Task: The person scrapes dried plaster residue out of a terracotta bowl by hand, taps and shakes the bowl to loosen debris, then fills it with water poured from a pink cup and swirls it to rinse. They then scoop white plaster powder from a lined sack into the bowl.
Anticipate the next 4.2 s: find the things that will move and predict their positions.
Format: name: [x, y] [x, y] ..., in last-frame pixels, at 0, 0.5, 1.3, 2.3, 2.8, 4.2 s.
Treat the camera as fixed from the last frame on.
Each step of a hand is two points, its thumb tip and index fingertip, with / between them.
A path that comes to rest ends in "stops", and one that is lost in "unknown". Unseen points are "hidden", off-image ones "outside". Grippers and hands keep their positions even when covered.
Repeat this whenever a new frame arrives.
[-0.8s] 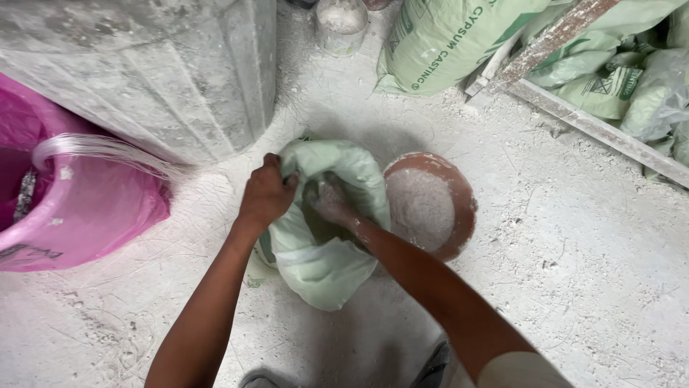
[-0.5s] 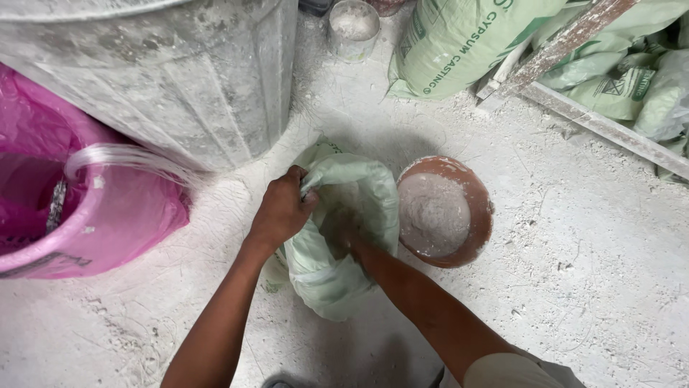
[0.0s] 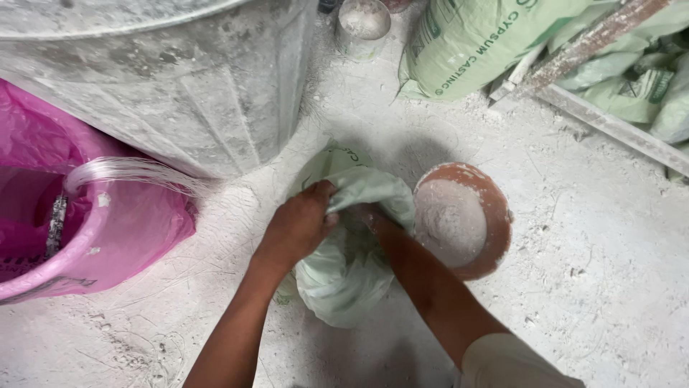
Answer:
open green lined plaster sack: [347, 237] [355, 242] [356, 241] [362, 241] [353, 240] [347, 236]
left hand: [335, 218]/[330, 195] [336, 200]/[325, 181] [366, 206]/[363, 189] [342, 196]/[333, 175] [339, 199]/[332, 178] [419, 289]/[419, 274]
right hand: [329, 196]/[333, 193] [314, 234]/[308, 241] [453, 192]/[440, 200] [327, 240]/[329, 238] [317, 212]/[320, 209] [459, 199]/[452, 195]

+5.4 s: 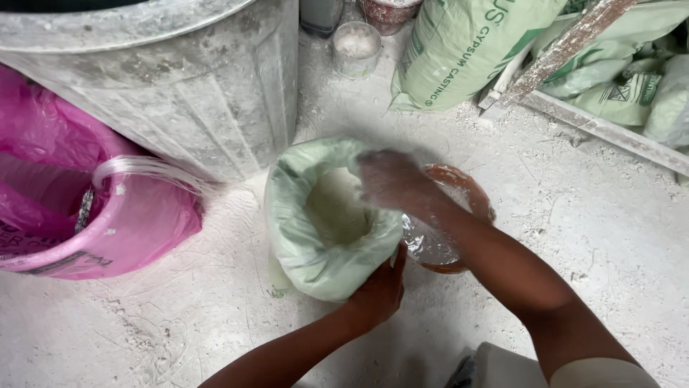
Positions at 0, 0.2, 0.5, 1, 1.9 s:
open green lined plaster sack: [332, 219] [332, 220] [332, 226] [330, 223] [317, 219]
left hand: [400, 281]/[400, 240] [389, 295]/[395, 265] [359, 300]/[364, 280] [369, 284]/[376, 263] [394, 272]/[380, 237]
right hand: [364, 192]/[368, 176] [327, 224]/[326, 217] [326, 238]/[323, 232] [363, 212]/[360, 205] [419, 234]/[411, 228]

